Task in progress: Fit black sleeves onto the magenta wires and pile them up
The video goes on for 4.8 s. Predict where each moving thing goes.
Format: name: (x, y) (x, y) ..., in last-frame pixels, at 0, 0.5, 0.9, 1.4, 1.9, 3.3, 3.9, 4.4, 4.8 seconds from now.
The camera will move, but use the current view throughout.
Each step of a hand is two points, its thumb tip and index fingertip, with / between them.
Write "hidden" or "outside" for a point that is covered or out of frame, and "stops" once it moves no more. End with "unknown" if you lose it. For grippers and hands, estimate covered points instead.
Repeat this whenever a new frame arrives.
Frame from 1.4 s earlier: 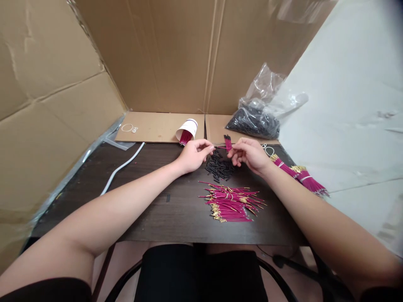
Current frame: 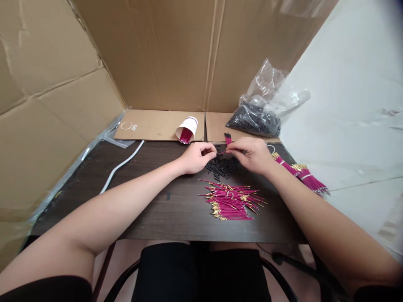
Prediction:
magenta wire with gold terminal: (223, 152) (223, 150) (234, 141) (236, 143) (234, 145) hidden hidden hidden hidden
small black sleeve: (217, 153) (215, 151) (224, 136) (227, 137) (230, 137) hidden hidden hidden hidden
left hand: (217, 155)/(215, 158) (215, 153)/(214, 156) (213, 148)/(213, 149) (216, 153)/(214, 153) (214, 154)/(214, 152) (214, 156)/(216, 151) (218, 158)/(219, 159) (214, 156)/(214, 158) (214, 157)/(215, 159)
right hand: (228, 150)/(226, 153) (230, 151)/(227, 152) (236, 142)/(236, 144) (235, 145)/(238, 149) (234, 145)/(232, 147) (223, 153)/(223, 156) (221, 155)/(222, 158) (217, 177)/(224, 178) (213, 183)/(216, 186)

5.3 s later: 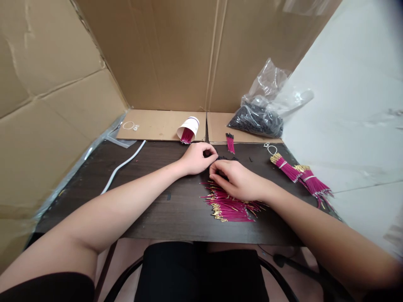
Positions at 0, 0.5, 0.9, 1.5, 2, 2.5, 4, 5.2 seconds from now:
magenta wire with gold terminal: hidden hidden (221, 161) (225, 151) (224, 152) (224, 152) (222, 153) (241, 141)
small black sleeve: (218, 156) (217, 156) (217, 154) (215, 149) (216, 150) (217, 151) (216, 152) (237, 135)
left hand: (216, 156)/(216, 158) (216, 156)/(216, 158) (216, 154)/(216, 155) (214, 148)/(213, 151) (216, 150)/(214, 152) (218, 152)/(217, 154) (216, 152)/(214, 155) (214, 155)/(215, 151)
right hand: (213, 177)/(215, 180) (211, 182)/(216, 186) (220, 158)/(220, 162) (228, 151)/(227, 154) (227, 152)/(226, 155) (225, 152)/(224, 155) (226, 155)/(228, 157) (242, 143)/(244, 148)

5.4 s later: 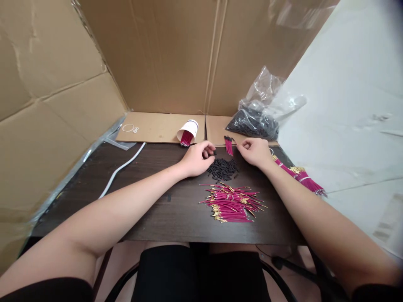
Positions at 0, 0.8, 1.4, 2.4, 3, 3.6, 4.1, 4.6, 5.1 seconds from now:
magenta wire with gold terminal: hidden hidden hidden hidden (226, 186) (224, 175) (224, 153) stops
small black sleeve: hidden hidden (236, 174) (221, 160) (218, 157) (218, 156) stops
left hand: (212, 158)/(214, 152) (213, 159)/(220, 151) (214, 160)/(218, 159) (223, 162)/(219, 168) (218, 158)/(216, 158) (217, 156)/(216, 157) (216, 151)/(215, 155) stops
right hand: (239, 146)/(240, 150) (235, 148)/(234, 151) (240, 176)/(239, 176) (224, 166)/(224, 166) (231, 185)/(238, 187) (228, 178)/(230, 180) (226, 152)/(227, 154) stops

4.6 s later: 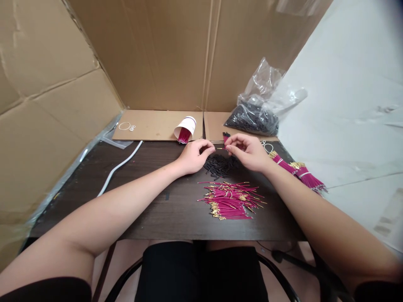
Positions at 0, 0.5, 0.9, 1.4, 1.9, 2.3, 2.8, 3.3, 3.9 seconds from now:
magenta wire with gold terminal: (224, 149) (224, 151) (223, 151) (222, 152) (221, 155) (221, 154) (234, 142) (236, 143) (233, 144)
small black sleeve: (215, 148) (215, 151) (217, 152) (217, 153) (214, 155) (214, 153) (226, 138) (230, 137) (229, 136)
left hand: (215, 149)/(214, 153) (215, 150)/(216, 154) (216, 152)/(216, 155) (216, 153)/(216, 156) (214, 155)/(214, 159) (213, 154)/(213, 158) (213, 157)/(213, 147) stops
right hand: (225, 147)/(226, 147) (225, 150)/(226, 149) (223, 150)/(224, 150) (222, 151)/(222, 152) (225, 155)/(226, 158) (228, 155)/(227, 157) (234, 146)/(235, 148) (238, 146)/(239, 149) (235, 147)/(235, 149)

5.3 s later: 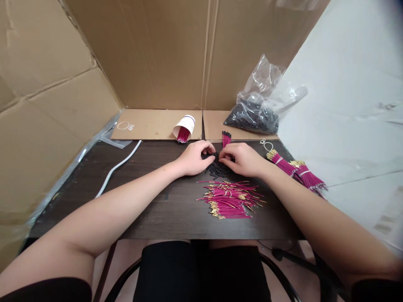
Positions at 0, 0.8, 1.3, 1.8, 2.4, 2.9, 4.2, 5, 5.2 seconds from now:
magenta wire with gold terminal: hidden hidden (233, 185) (228, 176) (224, 151) (223, 153) (220, 152) stops
small black sleeve: (218, 158) (216, 154) stops
right hand: (222, 160)/(222, 162) (218, 157)/(219, 157) (233, 187)/(240, 186) (232, 177)/(233, 181) (227, 154)/(228, 156) (226, 154)/(226, 156) stops

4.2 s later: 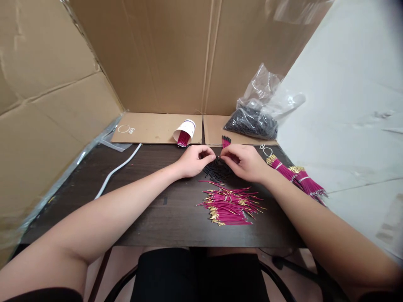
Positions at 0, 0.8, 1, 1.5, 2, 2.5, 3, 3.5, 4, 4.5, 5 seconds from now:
magenta wire with gold terminal: (220, 157) (219, 158) (219, 158) (221, 158) (227, 154) (236, 145) (232, 147) hidden hidden hidden hidden
small black sleeve: (215, 157) (215, 157) (214, 157) (214, 157) (219, 154) (234, 138) (229, 141) hidden hidden hidden hidden
right hand: (224, 158)/(224, 161) (224, 159)/(225, 161) (224, 159)/(224, 161) (226, 158)/(227, 160) (230, 157)/(230, 158) (237, 147)/(240, 152) (233, 152)/(236, 155) (218, 147)/(233, 151) (221, 149)/(234, 151) (226, 150)/(233, 151) (232, 152)/(235, 150)

